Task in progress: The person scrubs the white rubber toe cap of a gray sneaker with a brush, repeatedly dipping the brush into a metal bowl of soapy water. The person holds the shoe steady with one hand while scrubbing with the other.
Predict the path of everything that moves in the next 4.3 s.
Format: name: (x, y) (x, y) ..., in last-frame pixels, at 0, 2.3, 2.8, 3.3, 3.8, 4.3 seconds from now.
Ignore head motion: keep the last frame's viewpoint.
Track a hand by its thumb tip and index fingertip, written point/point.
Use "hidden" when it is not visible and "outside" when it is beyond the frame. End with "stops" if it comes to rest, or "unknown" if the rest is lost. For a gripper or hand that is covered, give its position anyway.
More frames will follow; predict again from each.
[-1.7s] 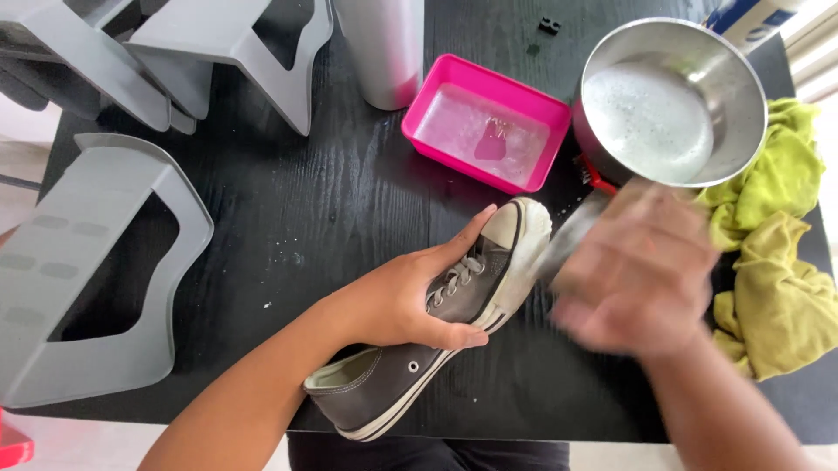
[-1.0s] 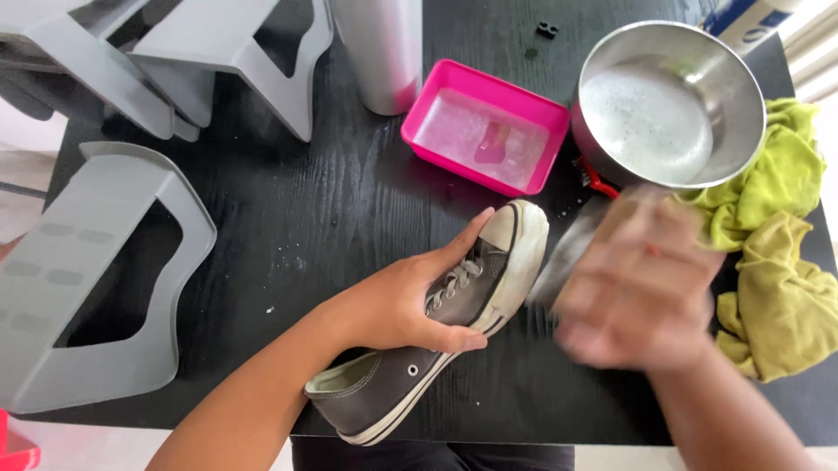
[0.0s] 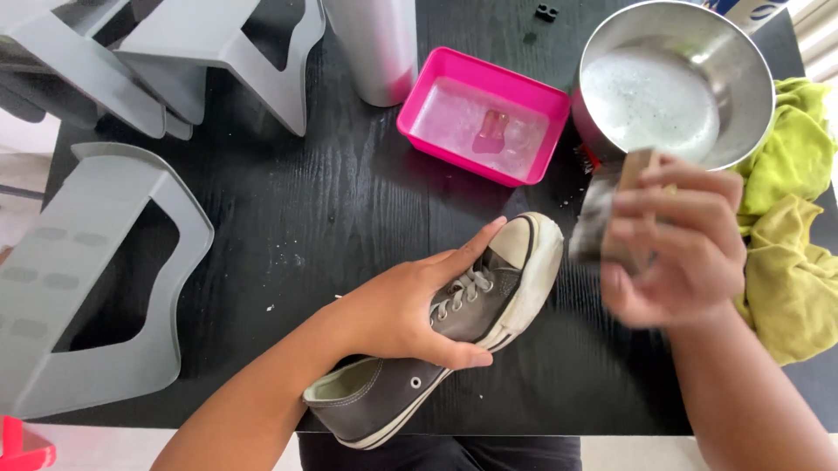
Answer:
wooden scrub brush: (618, 212) (571, 257) (578, 275) (561, 277) (608, 224) (556, 286)
right hand: (594, 277)/(607, 253) (602, 240)/(582, 267) (559, 307)/(570, 279) (530, 316)/(544, 307) (558, 292)/(593, 258) (527, 342)/(549, 287)

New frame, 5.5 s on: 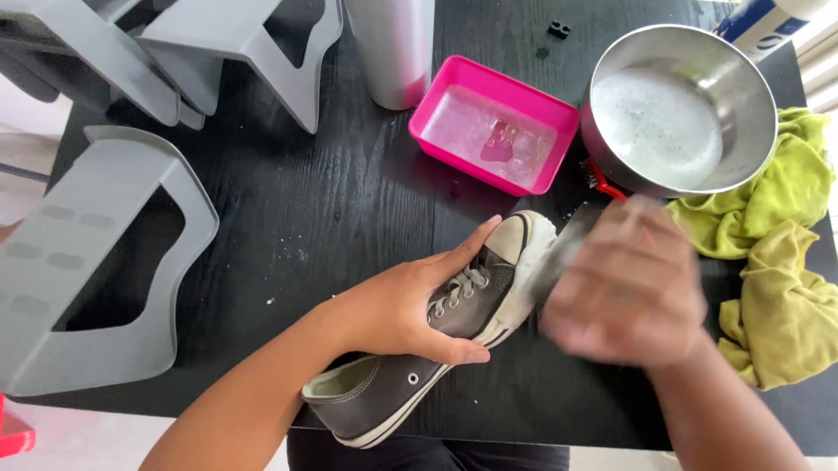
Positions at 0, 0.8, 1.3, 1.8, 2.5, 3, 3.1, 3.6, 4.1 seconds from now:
wooden scrub brush: (576, 262) (616, 226) (557, 298) (569, 282) (564, 292) (626, 235) (583, 281) (567, 278) (615, 236)
right hand: (540, 324)/(562, 294) (571, 283)/(594, 254) (532, 358)/(564, 305) (543, 341)/(558, 299) (535, 348)/(550, 315) (577, 288)/(602, 257) (555, 338)/(570, 307) (550, 346)/(551, 317) (574, 297)/(595, 258)

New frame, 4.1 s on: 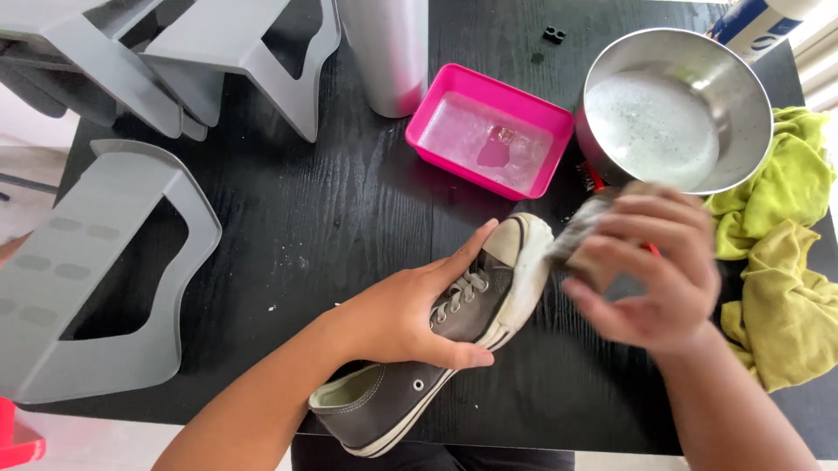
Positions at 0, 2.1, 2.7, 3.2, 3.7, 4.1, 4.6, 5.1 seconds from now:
wooden scrub brush: (602, 235) (572, 261) (558, 294) (562, 268) (615, 212) (619, 212) (589, 265) (563, 275)
right hand: (564, 297)/(583, 258) (532, 327)/(556, 290) (530, 340)/(560, 324) (554, 341)/(577, 278) (596, 255)/(610, 222) (583, 246)/(607, 218) (567, 317)/(598, 262) (534, 332)/(563, 286)

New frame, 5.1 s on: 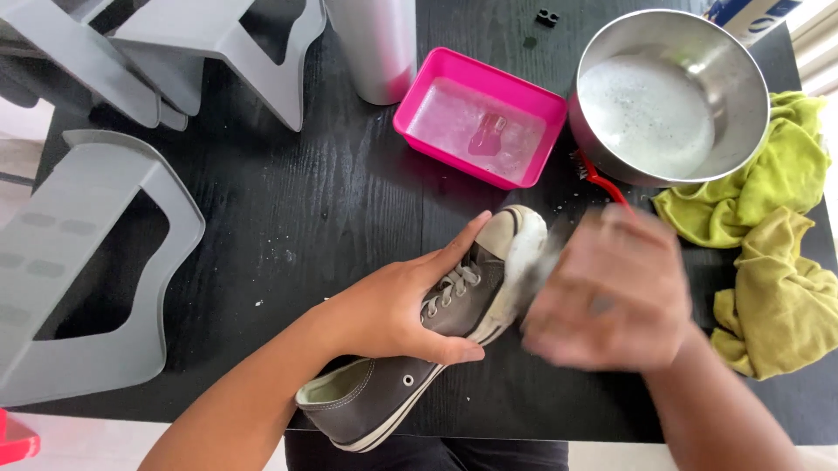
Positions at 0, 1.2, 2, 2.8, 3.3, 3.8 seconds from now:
wooden scrub brush: (557, 268) (594, 219) (615, 215) (618, 218) (586, 267) (546, 294)
right hand: (526, 327)/(556, 280) (557, 263)/(591, 209) (565, 267)/(597, 227) (596, 248)/(610, 231) (559, 307)/(589, 309) (511, 346)/(519, 335)

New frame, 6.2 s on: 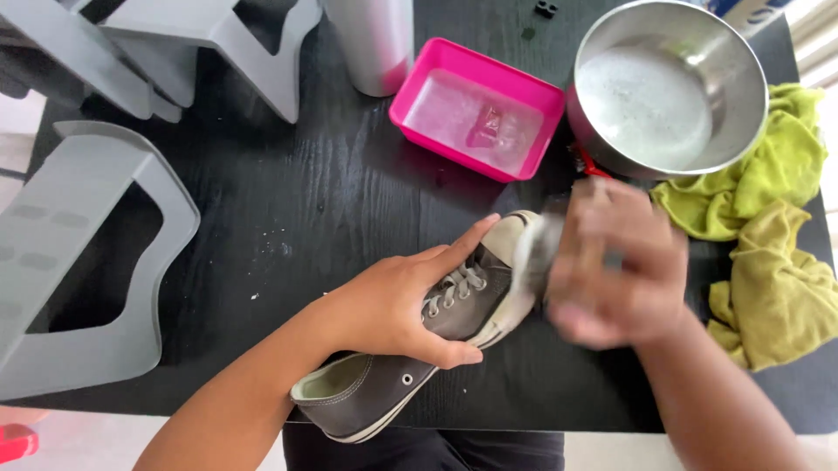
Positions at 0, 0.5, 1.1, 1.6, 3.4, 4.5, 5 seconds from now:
wooden scrub brush: (566, 251) (593, 205) (558, 275) (566, 240) (567, 275) (562, 297) (566, 256)
right hand: (559, 305)/(562, 278) (570, 243)/(581, 220) (524, 314)/(562, 302) (523, 305)/(559, 257) (541, 340)/(541, 284) (545, 357)/(551, 300) (541, 303)/(544, 277)

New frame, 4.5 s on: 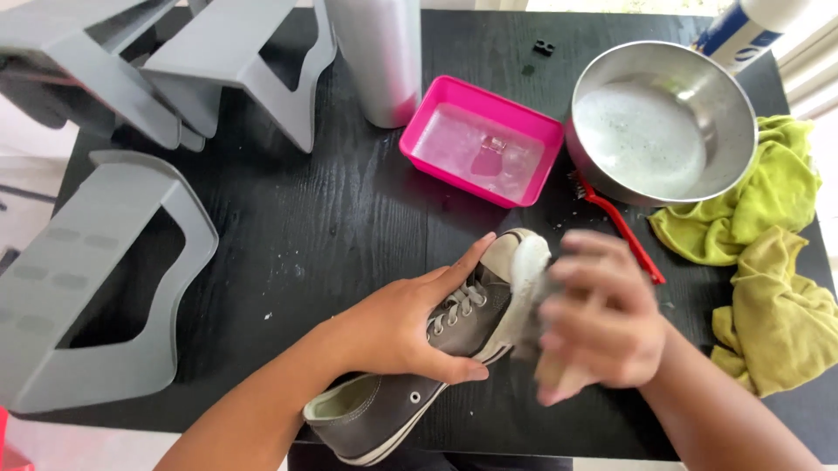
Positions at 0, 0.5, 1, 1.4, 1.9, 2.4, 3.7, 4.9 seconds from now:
wooden scrub brush: (560, 321) (563, 281) (594, 244) (591, 242) (557, 297) (563, 271) (588, 268) (545, 316)
right hand: (545, 379)/(549, 323) (540, 326)/(542, 301) (570, 294)/(575, 252) (556, 299)/(566, 262) (536, 369)/(543, 321) (572, 311)/(562, 268) (549, 320)/(558, 308) (510, 378)/(509, 357)

